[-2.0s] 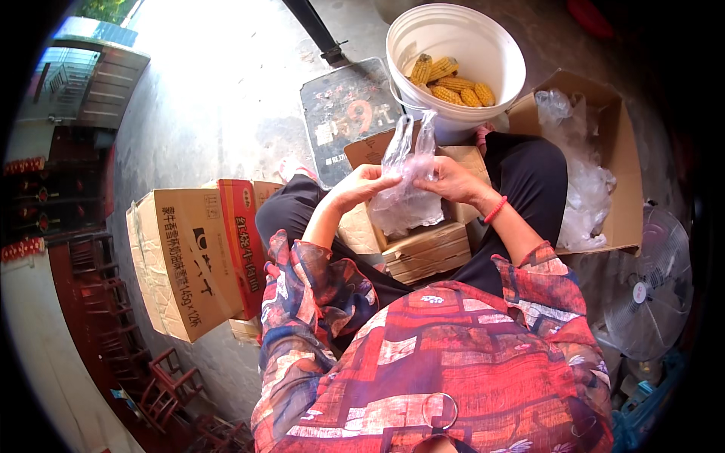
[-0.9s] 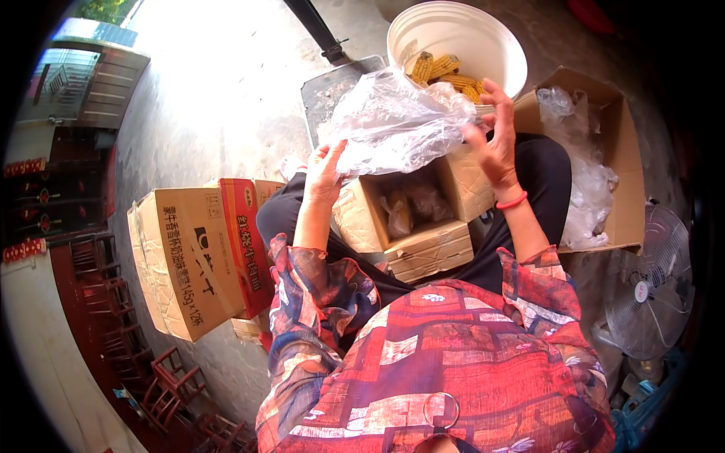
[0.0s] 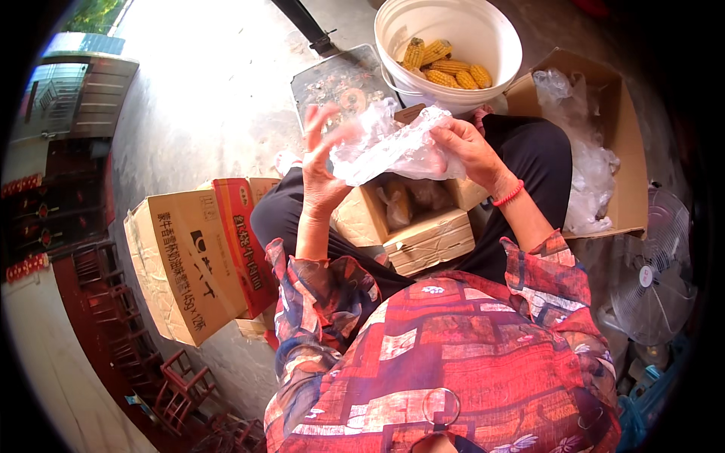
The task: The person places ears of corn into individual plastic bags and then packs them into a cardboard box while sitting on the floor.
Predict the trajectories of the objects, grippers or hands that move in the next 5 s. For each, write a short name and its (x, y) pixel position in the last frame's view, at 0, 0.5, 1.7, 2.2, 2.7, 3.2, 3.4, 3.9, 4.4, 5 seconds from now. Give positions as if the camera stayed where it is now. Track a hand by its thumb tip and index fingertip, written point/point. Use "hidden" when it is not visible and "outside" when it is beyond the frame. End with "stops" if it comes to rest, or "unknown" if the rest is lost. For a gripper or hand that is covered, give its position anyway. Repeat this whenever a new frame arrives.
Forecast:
clear plastic bag: (394, 145) (387, 134) (401, 123) (391, 131) (345, 117) (326, 118) (320, 128) (323, 132) (326, 132) (313, 124)
yellow ear of corn: (442, 79) (442, 79) (442, 79) (442, 79) (442, 79) (442, 79) (442, 79) (433, 76) (430, 76) (412, 13)
left hand: (376, 162)/(348, 118) (331, 141)/(337, 127) (337, 140)/(336, 138) (338, 155)/(337, 134) (277, 109)/(277, 105) (285, 126)/(285, 112) (293, 134)/(296, 121) (305, 130)/(304, 129) (317, 123)/(314, 130) (289, 110)/(290, 115)
right hand: (436, 128)/(429, 139) (451, 123)/(426, 109) (443, 107)/(435, 113) (432, 132)/(433, 139) (454, 121)/(451, 112) (444, 70)/(441, 69) (452, 83)/(452, 82) (456, 97)/(458, 87) (451, 97)/(451, 85) (434, 15)/(428, 25)

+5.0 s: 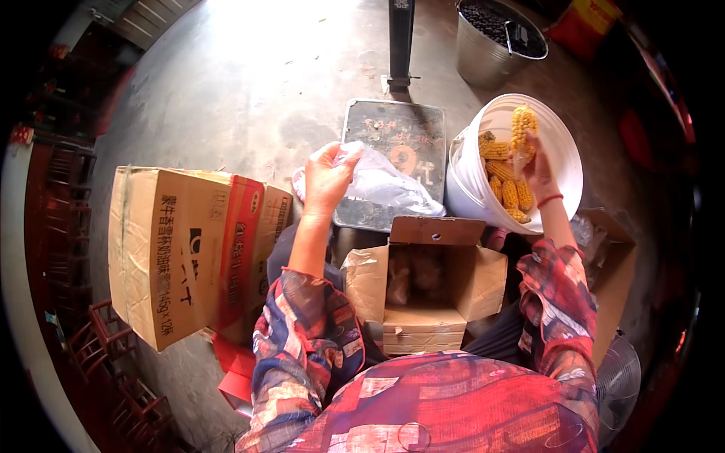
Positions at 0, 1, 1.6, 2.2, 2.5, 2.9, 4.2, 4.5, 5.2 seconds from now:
clear plastic bag: (374, 181) (351, 307) (327, 338) (315, 376) (341, 391) (341, 404) outside outside outside
yellow ear of corn: (523, 134) (336, 353) (328, 390) (320, 425) (317, 442) outside hidden hidden hidden
left hand: (358, 153)/(354, 158) (393, 364)/(399, 340) (299, 393)/(296, 377) outside (325, 446)/(329, 401) (304, 423)/(327, 388) outside outside outside
right hand: (528, 133)/(514, 135) (373, 340)/(363, 304) (295, 346)/(289, 341) (301, 346)/(311, 331) (318, 381)/(317, 360) (379, 403)/(379, 392) (418, 443)/(413, 450) outside (400, 450)/outside

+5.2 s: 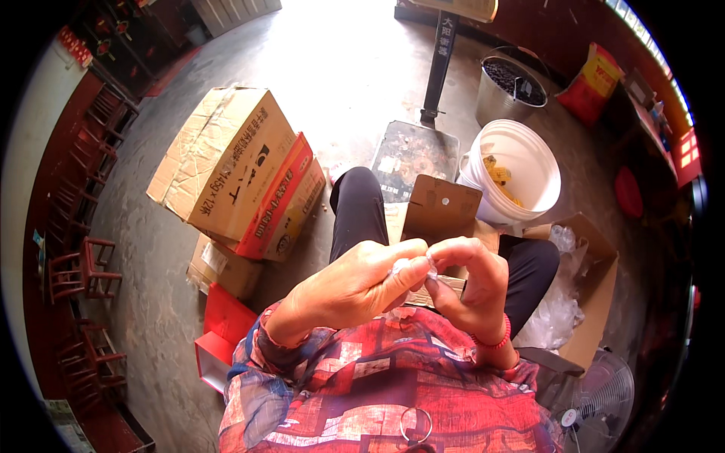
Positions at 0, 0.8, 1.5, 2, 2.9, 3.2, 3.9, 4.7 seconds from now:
clear plastic bag: (415, 272) (415, 259) (439, 253) (450, 237) (426, 226) (424, 223) (435, 228) (401, 179)
yellow ear of corn: hidden hidden hidden (442, 243) (423, 229) (420, 224) (410, 198) (401, 173)
left hand: (425, 262)/(411, 281) (430, 240)/(426, 252) (438, 231)/(441, 223) (457, 218)/(457, 210) (454, 221)/(455, 216) (464, 218)/(465, 212) (398, 240)/(425, 263) (395, 150)/(408, 160)
right hand: (434, 272)/(437, 262) (446, 266)/(451, 256) (453, 234)/(441, 212) (473, 218)/(470, 211) (464, 224)/(460, 224) (465, 224)/(460, 222) (432, 294)/(427, 288) (473, 229)/(471, 211)

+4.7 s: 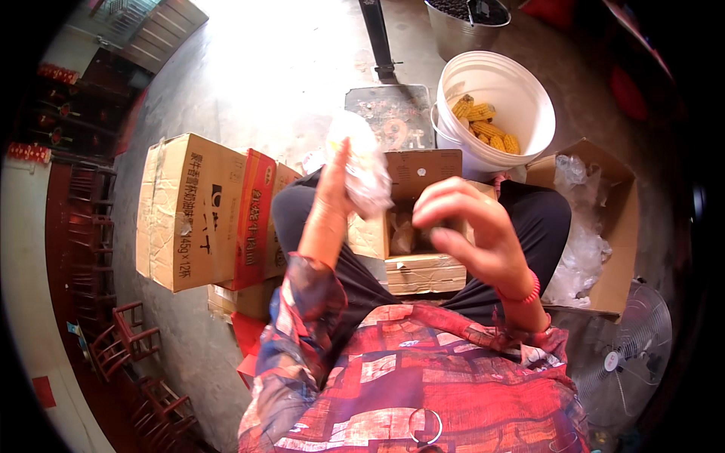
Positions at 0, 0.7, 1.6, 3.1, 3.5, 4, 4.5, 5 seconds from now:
clear plastic bag: (362, 168) (367, 151) (373, 162) (373, 153) (347, 137) (429, 231) (396, 231) (413, 218)
yellow ear of corn: (360, 161) (366, 149) (373, 157) (375, 153) (348, 134) (430, 218) (423, 216) (416, 215)
left hand: (344, 140)/(365, 142) (369, 162)/(363, 158) (362, 145)/(338, 136) (381, 165)/(363, 149) (345, 127)/(339, 130) (423, 224)/(412, 209) (405, 223)/(404, 210) (412, 225)/(413, 216)
right hand: (439, 242)/(429, 222) (552, 215)/(548, 206) (475, 151)/(471, 144) (480, 145)/(476, 141) (476, 136)/(472, 132) (481, 132)/(476, 127) (464, 143)/(460, 140) (471, 147)/(468, 143)

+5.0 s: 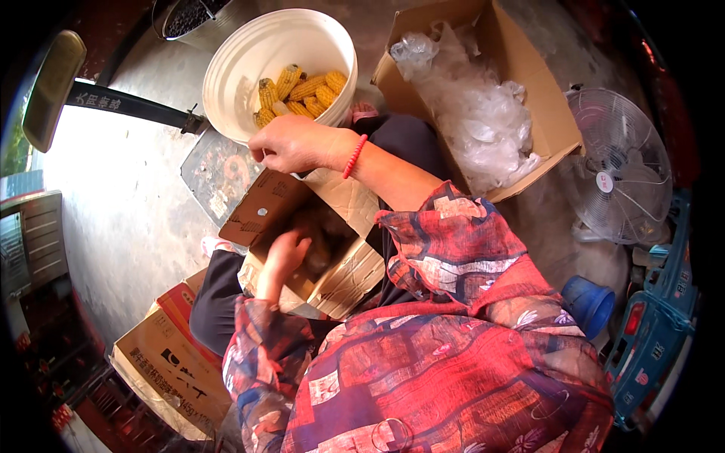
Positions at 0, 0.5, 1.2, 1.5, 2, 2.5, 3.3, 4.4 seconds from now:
clear plastic bag: hidden (487, 148) (490, 143) (489, 140) (512, 123) (515, 80) (195, 224) (233, 224)
left hand: (306, 244)/(301, 232) (261, 240)/(259, 233) (261, 237)/(262, 230) (261, 236)/(262, 231) (262, 237)/(261, 231) (266, 236)/(265, 229) (221, 213)/(218, 196) (202, 218)/(201, 200)
right hand: (265, 162)/(260, 160) (465, 118)/(462, 114) (503, 128)/(506, 125) (508, 123)/(512, 122) (538, 96)/(535, 105) (547, 70)/(544, 56) (214, 209)/(191, 176) (237, 136)/(236, 143)

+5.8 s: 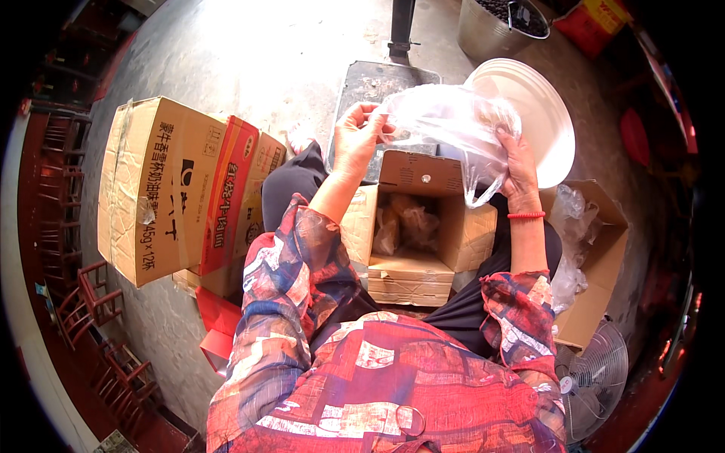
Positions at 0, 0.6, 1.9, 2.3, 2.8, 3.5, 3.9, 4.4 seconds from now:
clear plastic bag: (451, 122) (443, 169) (388, 131) (390, 134) (396, 140) (387, 130) (367, 126) (381, 156)
yellow ear of corn: hidden hidden (472, 132) (472, 132) (461, 129) (505, 91) (433, 214) (443, 235)
left hand: (384, 113)/(383, 110) (415, 127)/(415, 124) (374, 109)/(374, 110) (368, 121)/(365, 119) (372, 129)/(369, 127) (373, 116)/(370, 114) (371, 129)/(368, 127) (375, 213)/(390, 207)
right hand: (497, 131)/(493, 122) (433, 158)/(438, 131) (521, 142)/(518, 140) (481, 135)/(477, 129) (458, 134)/(458, 114) (525, 91)/(523, 85) (437, 164)/(408, 162) (438, 190)/(410, 192)

